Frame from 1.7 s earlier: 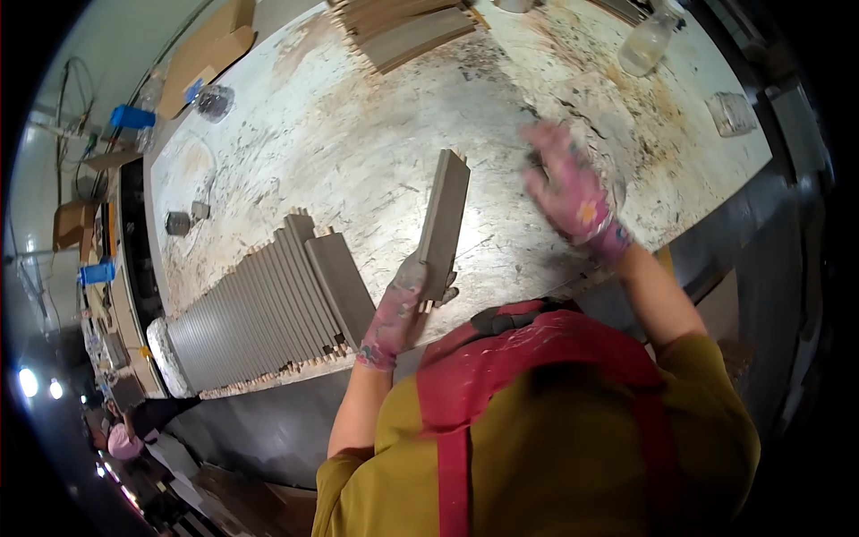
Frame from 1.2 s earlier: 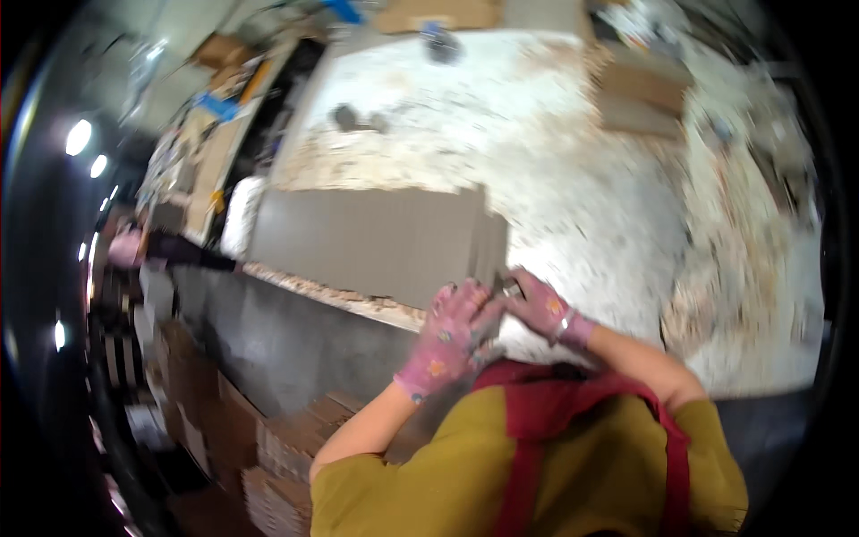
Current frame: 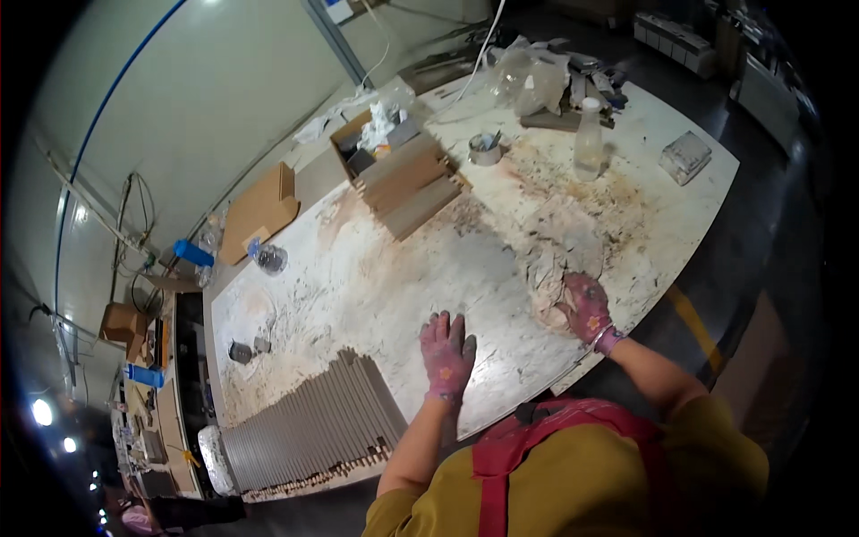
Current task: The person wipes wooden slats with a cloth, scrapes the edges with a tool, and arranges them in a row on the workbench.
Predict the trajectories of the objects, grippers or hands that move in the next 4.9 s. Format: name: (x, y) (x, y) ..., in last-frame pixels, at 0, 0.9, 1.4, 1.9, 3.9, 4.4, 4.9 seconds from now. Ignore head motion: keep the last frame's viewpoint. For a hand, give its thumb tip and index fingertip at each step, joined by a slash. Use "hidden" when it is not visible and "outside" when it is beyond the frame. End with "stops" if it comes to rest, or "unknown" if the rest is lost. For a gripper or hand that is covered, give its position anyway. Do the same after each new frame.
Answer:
stained white cloth: (553, 277) (561, 285) (549, 231) (544, 274) (607, 261) (613, 273) (624, 265)
left hand: (471, 343)/(462, 322) (466, 326)/(459, 313) (465, 328)/(454, 315) (464, 326)/(455, 311) (498, 362)/(468, 327) (500, 354)/(471, 318) (502, 362)/(486, 322)
right hand: (561, 307)/(568, 279) (566, 265)/(557, 235) (556, 196)/(548, 188) (566, 264)/(551, 244) (609, 259)/(604, 234) (610, 264)/(608, 249) (621, 259)/(623, 244)

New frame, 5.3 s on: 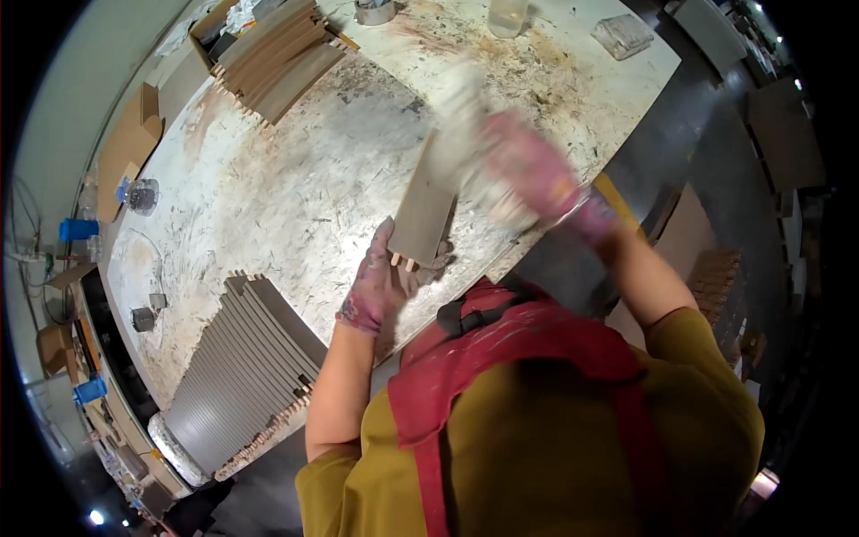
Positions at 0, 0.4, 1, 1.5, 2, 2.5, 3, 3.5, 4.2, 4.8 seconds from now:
stained white cloth: (470, 148) (487, 135) (485, 132) (492, 126) (492, 137) (494, 139) (492, 136) (482, 135) (419, 162) (510, 132)
grey wooden slat with dowels: (427, 204) (411, 215) (407, 219) (409, 199) (324, 249) (294, 300) stops
grey wooden slat with dowels: (305, 83) (305, 83) (305, 83) (305, 83) (305, 83) (305, 83) (311, 89) (379, 130) (414, 218) (432, 199)
left hand: (402, 229)/(420, 219) (368, 248)/(404, 240) (361, 274)/(371, 258) (415, 245)/(388, 201) (328, 288)/(316, 244) (279, 171)/(262, 153) (304, 138)/(276, 121) (362, 161)/(325, 146) (402, 264)/(358, 222) (395, 251)/(396, 240)
right hand: (487, 161)/(482, 130) (472, 128)/(473, 114) (489, 115)/(493, 100) (498, 131)/(506, 118) (498, 147)/(502, 131) (501, 152)/(505, 136) (504, 153)/(508, 132) (483, 128)/(484, 103) (443, 173)/(435, 161) (500, 123)/(501, 112)

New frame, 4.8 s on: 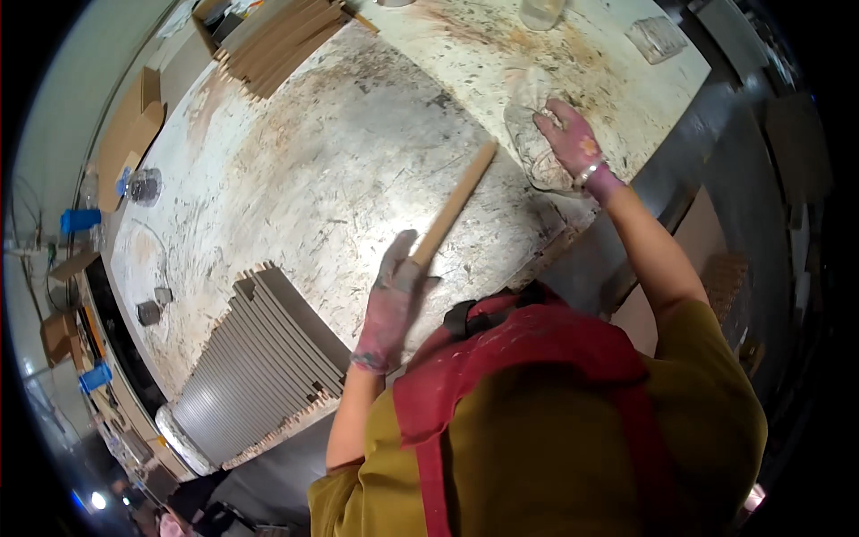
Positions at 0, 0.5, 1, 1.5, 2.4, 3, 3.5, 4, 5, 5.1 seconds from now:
stained white cloth: (537, 134) (503, 112) (510, 119) (497, 108) (495, 109) (468, 120) (482, 165) (535, 145) (398, 185) (367, 273)
grey wooden slat with dowels: (454, 208) (427, 222) (427, 190) (323, 297) (314, 308) stops
grey wooden slat with dowels: hidden hidden hidden hidden (274, 23) (415, 195) (437, 227) (441, 221) (408, 258) (418, 205)
left hand: (413, 262)/(412, 245) (373, 281)/(410, 267) (443, 225)/(411, 172) (331, 313)/(299, 274) (244, 72)/(223, 35) (397, 236)/(346, 188) (426, 274)/(358, 219) (388, 287)/(405, 242) (376, 285)/(396, 261) (381, 278)/(395, 259)
right hand: (527, 124)/(528, 111) (501, 110)/(502, 97) (513, 123)/(515, 102) (519, 121)/(522, 105) (521, 140)/(524, 120) (473, 137)/(466, 115) (486, 174)/(486, 158) (534, 139)/(535, 128) (459, 174)/(440, 165) (427, 220)/(417, 200)

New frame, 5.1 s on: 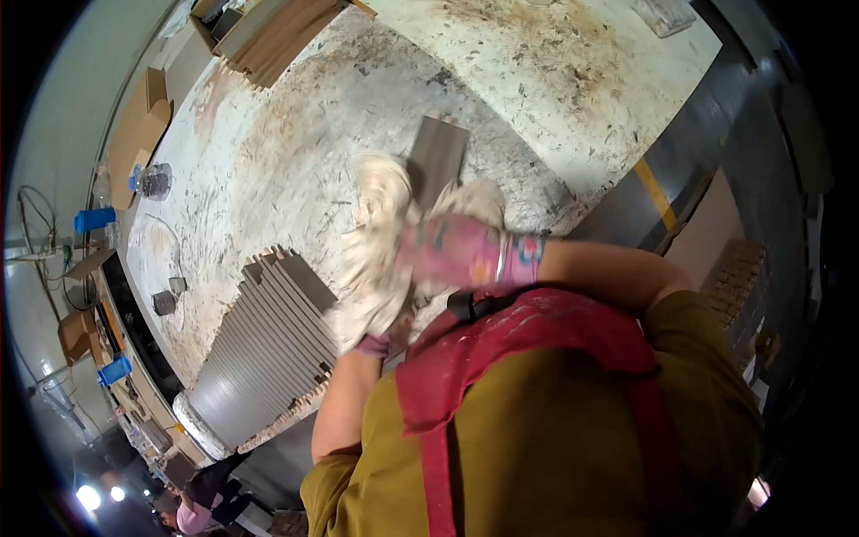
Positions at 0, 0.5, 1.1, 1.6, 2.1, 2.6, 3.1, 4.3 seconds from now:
stained white cloth: (380, 248) (450, 141) (486, 146) (459, 160) (455, 159) (458, 164) (463, 162) (353, 59)
grey wooden slat with dowels: (432, 181) (405, 193) (359, 181) (390, 194) (363, 222) (348, 304) (348, 304) hidden
grey wooden slat with dowels: hidden hidden hidden hidden hidden (255, 14) (274, 10) (321, 3)
stack of wooden slats: (283, 35) (283, 35) (283, 35) (283, 35) (283, 35) (283, 35) (283, 35) (308, 39)
left hand: (392, 252)/(407, 234) (374, 238)/(414, 223) (326, 231)/(360, 214) (396, 254)/(357, 218) (384, 257)/(349, 211) (319, 260)/(307, 239) (252, 55)/(228, 45) (267, 35)/(276, 22)
right hand: (440, 196)/(431, 175) (459, 151)/(461, 132) (503, 157)/(503, 141) (469, 175)/(472, 158) (478, 175)/(482, 158) (481, 179)/(486, 167) (489, 191)/(492, 181) (327, 50)/(347, 43)

